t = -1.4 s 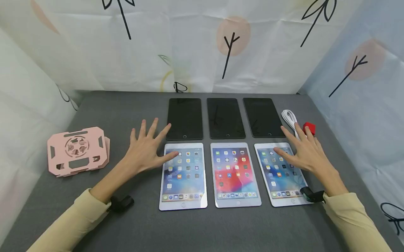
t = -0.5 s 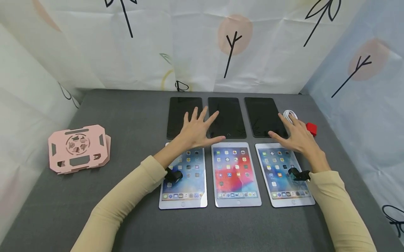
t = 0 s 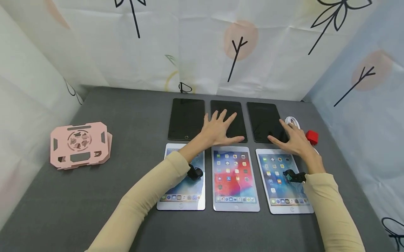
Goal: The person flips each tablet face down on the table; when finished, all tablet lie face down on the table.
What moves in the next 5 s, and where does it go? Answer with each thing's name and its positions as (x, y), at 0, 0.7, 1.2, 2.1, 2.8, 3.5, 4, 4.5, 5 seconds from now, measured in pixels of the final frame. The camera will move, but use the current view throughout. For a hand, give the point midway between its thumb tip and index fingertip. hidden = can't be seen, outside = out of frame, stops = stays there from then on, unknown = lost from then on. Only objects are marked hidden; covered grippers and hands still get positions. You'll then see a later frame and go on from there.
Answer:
black and gray tablet: (266, 122) (266, 122) (266, 122) (269, 121) (275, 115) (273, 114) (266, 114) (259, 113) (261, 117)
left hand: (238, 126) (259, 130) (255, 132) (258, 133) (267, 136) (271, 115) (274, 112) (264, 111) (258, 117)
right hand: (275, 129) (277, 133) (279, 135) (284, 130) (286, 123) (280, 122) (271, 126) (267, 133) (273, 133)

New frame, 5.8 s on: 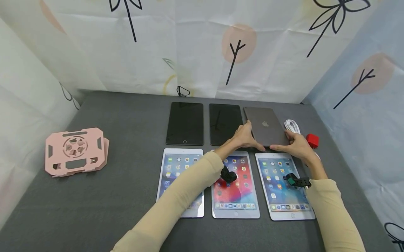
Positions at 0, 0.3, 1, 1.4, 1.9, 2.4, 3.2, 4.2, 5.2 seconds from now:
left hand: (256, 133) (257, 134) (258, 142) (258, 142) (256, 129) (233, 121) (215, 130) (215, 133) (220, 136)
right hand: (279, 138) (279, 138) (278, 139) (278, 139) (270, 133) (253, 127) (239, 134) (237, 135) (240, 128)

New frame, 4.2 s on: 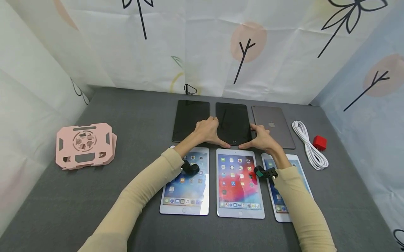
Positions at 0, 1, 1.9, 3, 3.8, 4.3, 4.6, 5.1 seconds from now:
black and gray tablet: (234, 124) (239, 119) (255, 114) (251, 115) (240, 115) (239, 120) (238, 122) (236, 122)
left hand: (222, 132) (227, 135) (248, 133) (255, 113) (237, 115) (228, 122) (225, 127) (223, 128)
right hand: (244, 135) (247, 127) (264, 121) (253, 123) (246, 132) (251, 133) (250, 133) (246, 135)

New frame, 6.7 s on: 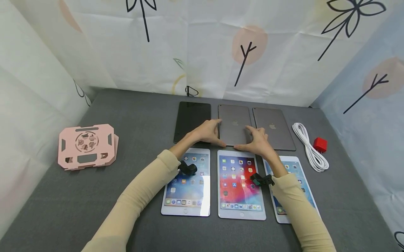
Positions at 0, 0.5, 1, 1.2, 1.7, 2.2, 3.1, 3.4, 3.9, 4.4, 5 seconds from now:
black and gray tablet: (193, 122) (193, 122) (193, 122) (193, 122) (193, 123) (194, 123) (199, 115) (204, 115) (210, 115) (212, 114) (207, 112)
left hand: (223, 131) (201, 123) (181, 127) (180, 128) (180, 130) (181, 129) (188, 128) (195, 128) (204, 129) (207, 128) (207, 111)
right hand: (241, 136) (223, 130) (208, 134) (206, 135) (205, 135) (205, 135) (207, 122) (212, 120) (216, 120) (214, 118) (205, 120)

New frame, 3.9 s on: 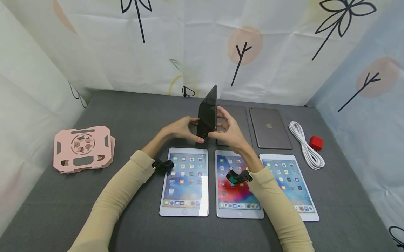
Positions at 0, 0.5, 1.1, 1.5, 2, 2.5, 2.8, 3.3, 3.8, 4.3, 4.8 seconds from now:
black and gray tablet: (207, 115) (208, 114) (204, 112) (198, 112) (193, 115) (192, 120) stops
left hand: (201, 129) (204, 128) (203, 111) (194, 111) (181, 114) (177, 124) (179, 128) (178, 128) stops
right hand: (212, 119) (210, 118) (202, 120) (196, 126) (202, 129) (203, 131) stops

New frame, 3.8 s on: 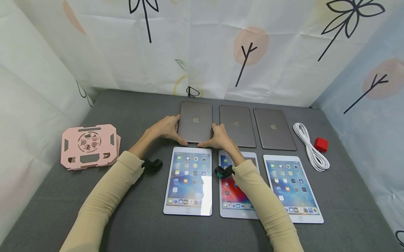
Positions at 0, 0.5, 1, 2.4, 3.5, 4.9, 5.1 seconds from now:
white tablet with blue screen: (292, 188) (292, 188) (292, 188) (292, 188) (292, 188) (319, 186) (326, 186)
left hand: (182, 128) (181, 130) (181, 130) (205, 128) (272, 163) (292, 170) (300, 170)
right hand: (204, 135) (204, 134) (205, 133) (223, 130) (298, 163) (327, 155) (331, 153)

